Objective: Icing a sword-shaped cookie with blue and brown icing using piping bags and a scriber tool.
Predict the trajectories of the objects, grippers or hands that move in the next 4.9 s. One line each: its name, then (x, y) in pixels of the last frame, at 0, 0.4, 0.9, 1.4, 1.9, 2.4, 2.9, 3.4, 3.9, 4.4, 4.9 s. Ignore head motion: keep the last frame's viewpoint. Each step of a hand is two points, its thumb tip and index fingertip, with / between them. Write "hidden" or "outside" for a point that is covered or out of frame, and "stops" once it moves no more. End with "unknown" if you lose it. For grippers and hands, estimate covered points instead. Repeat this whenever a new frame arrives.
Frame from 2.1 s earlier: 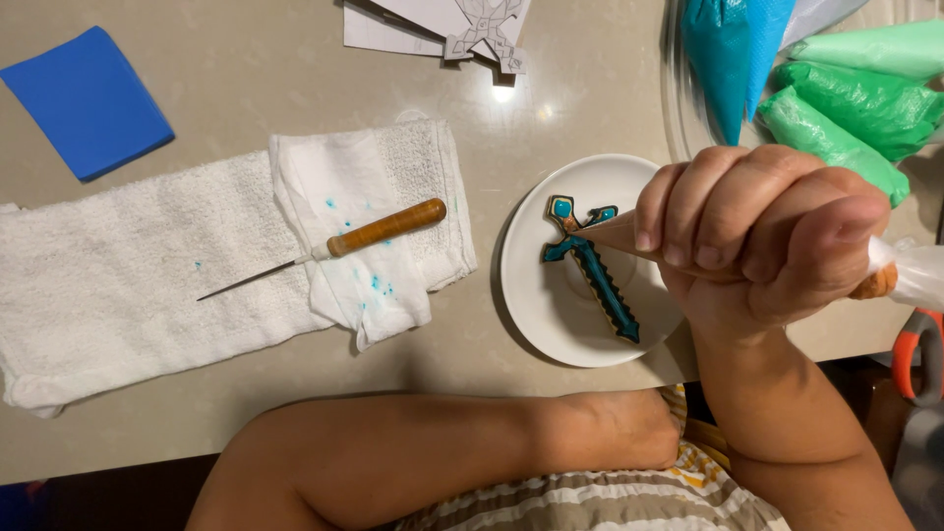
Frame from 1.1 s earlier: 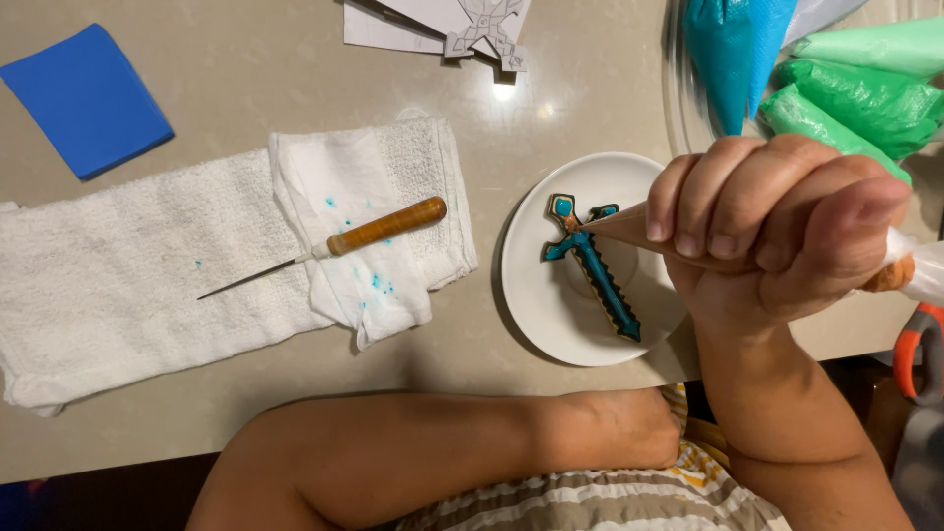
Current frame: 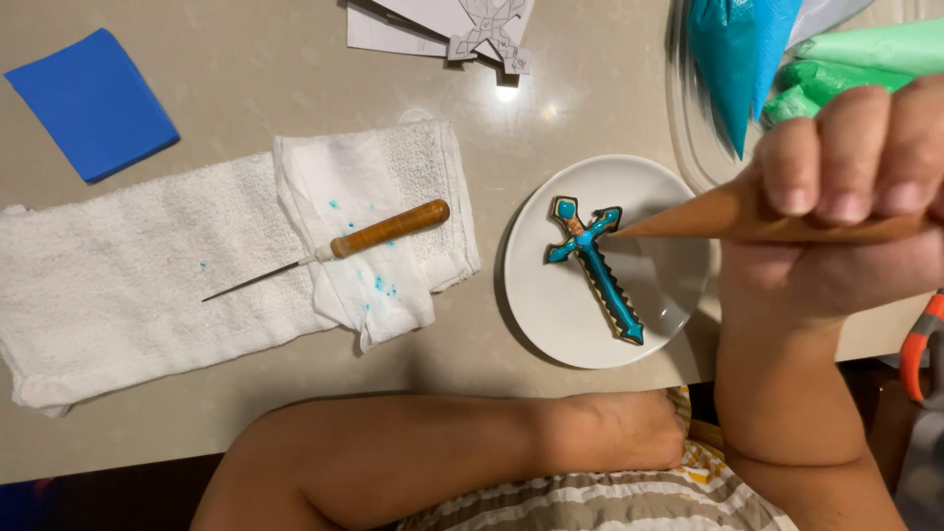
brown icing piping bag: (804, 218) (761, 241) (763, 237) (799, 273) (756, 264) (755, 264) (752, 270) (745, 275) (755, 267) (760, 269) (750, 271)
left hand: (636, 450)/(629, 443) (633, 435)/(629, 428) (630, 429)/(622, 421) (632, 443)/(621, 433) (631, 447)/(628, 440) (633, 447)/(628, 438) (633, 444)/(628, 433) (634, 445)/(627, 440) (635, 437)/(628, 431) (634, 443)/(627, 437) (635, 445)/(627, 441)
right hand: outside/(897, 214) outside/(807, 234) outside/(819, 220) outside/(860, 294) (939, 254)/(815, 255) (932, 246)/(811, 255) (935, 242)/(800, 277) (924, 256)/(800, 274) (926, 246)/(809, 257) (926, 266)/(813, 265) (921, 267)/(804, 269)

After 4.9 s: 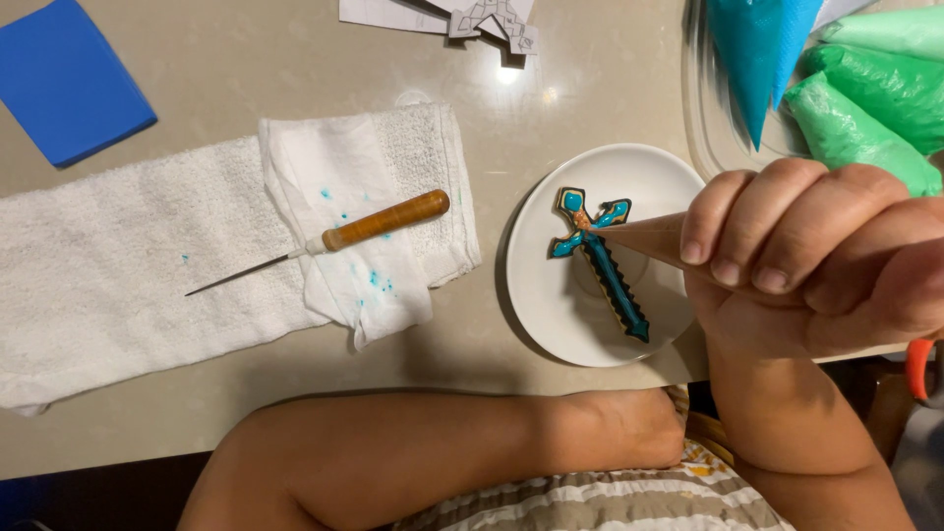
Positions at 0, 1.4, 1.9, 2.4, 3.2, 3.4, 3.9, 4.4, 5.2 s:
brown icing piping bag: (776, 276) (774, 291) (780, 282) (788, 270) (765, 276) (767, 274) (769, 277) (759, 273) (895, 178)
right hand: outside/(835, 276) outside/(822, 309) outside/(838, 290) outside/(847, 273) outside/(824, 277) (940, 262)/(825, 271) outside/(828, 275) (937, 259)/(820, 271) outside

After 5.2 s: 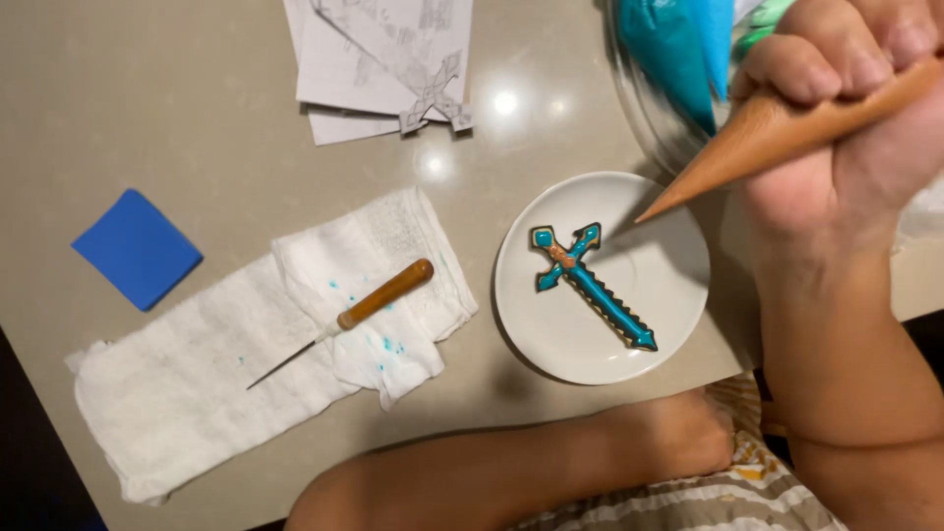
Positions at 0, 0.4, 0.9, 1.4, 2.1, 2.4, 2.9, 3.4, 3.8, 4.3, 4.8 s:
brown icing piping bag: (804, 125) (842, 100) (787, 133) (796, 94) (793, 93) (788, 86) (774, 108) (779, 108) (773, 105) (765, 113) (762, 109)
left hand: (670, 441)/(661, 432) (671, 439)/(665, 432) (672, 439)/(666, 432) (671, 438)/(663, 431) (665, 433)/(657, 424) (666, 434)/(660, 425) (663, 434)/(655, 423) stops
right hand: outside/(913, 91) outside outside/(919, 82) outside/(916, 68) outside/(921, 54) outside/(920, 46) outside/(907, 59) outside/(911, 63) outside/(907, 65) outside/(898, 57) outside/(893, 61)

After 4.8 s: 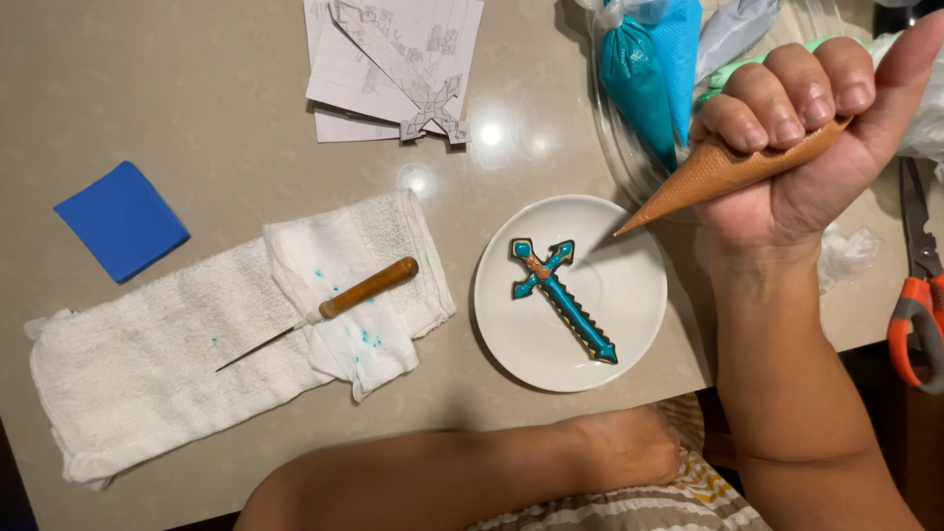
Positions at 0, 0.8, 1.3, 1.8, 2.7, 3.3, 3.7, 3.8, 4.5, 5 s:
brown icing piping bag: (740, 167) (737, 171) (729, 179) (701, 232) (737, 172) (699, 231) (664, 249) stops
left hand: (640, 460)/(633, 450) (631, 456)/(625, 449) (636, 456)/(629, 448) (632, 458)/(624, 451) (543, 386)/(539, 382) (635, 455)/(625, 449) (644, 460)/(634, 454) stops
right hand: (940, 43)/(850, 136) (942, 46)/(850, 140) (928, 45)/(842, 134) (859, 140)/(750, 205) (912, 59)/(846, 138) (896, 135)/(767, 199) (801, 184)/(707, 235) (796, 185)/(704, 238) (783, 181)/(697, 243) (797, 188)/(705, 242)

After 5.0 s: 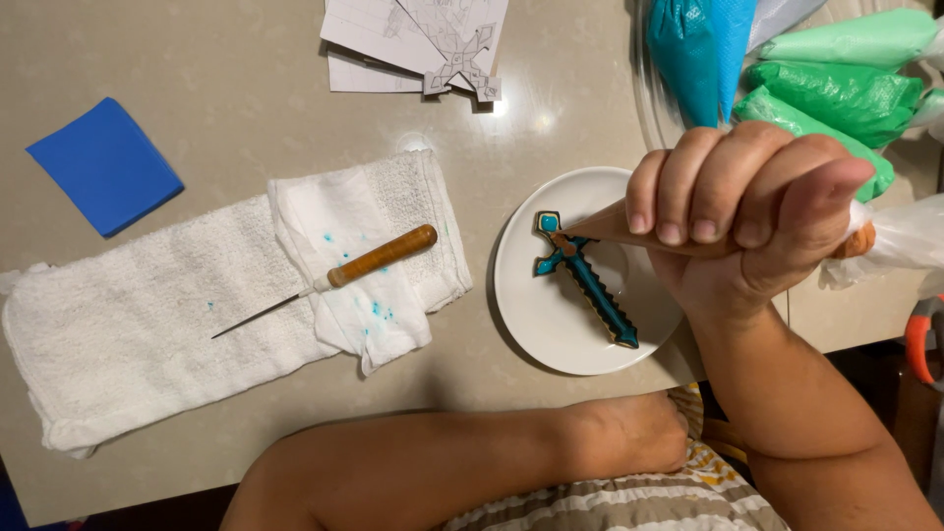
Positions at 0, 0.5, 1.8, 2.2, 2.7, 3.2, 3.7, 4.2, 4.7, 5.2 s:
brown icing piping bag: (705, 236) (698, 250) (708, 253) (706, 248) (699, 250) (695, 254) (697, 249) (708, 250) (696, 254) (693, 260)
right hand: (875, 182)/(749, 234) (842, 215)/(738, 251) (856, 214)/(747, 254) (857, 203)/(742, 248) (846, 209)/(737, 249) (843, 221)/(738, 255) (842, 209)/(737, 245) (864, 205)/(750, 242) (828, 215)/(733, 254) (817, 223)/(722, 259)

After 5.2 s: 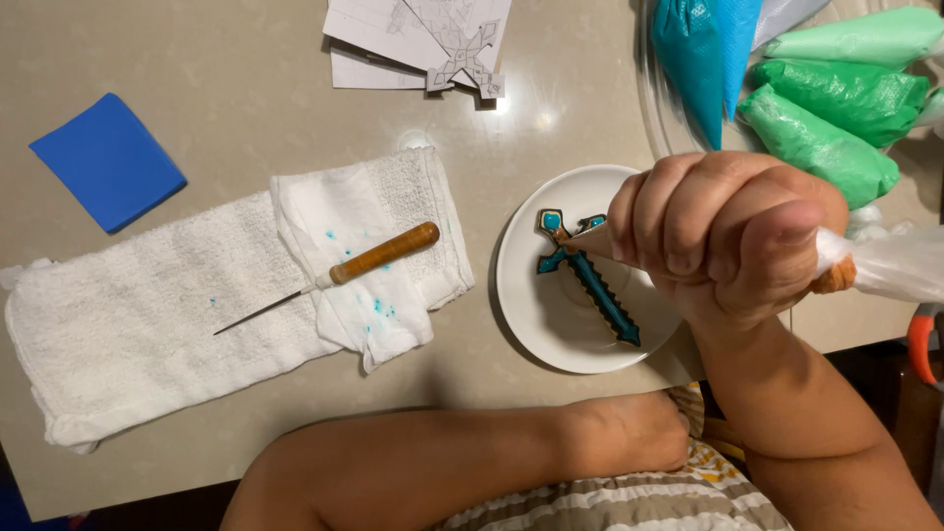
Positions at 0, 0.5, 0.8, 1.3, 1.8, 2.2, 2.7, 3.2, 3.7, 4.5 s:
left hand: (645, 442)/(637, 440) (646, 443)/(637, 441) (644, 444)/(637, 441) (642, 442)/(634, 440) (645, 442)/(635, 438) (643, 444)/(633, 439) (643, 444)/(634, 441) (642, 442)/(634, 438) (645, 442)/(636, 437) (669, 454)/(668, 446)

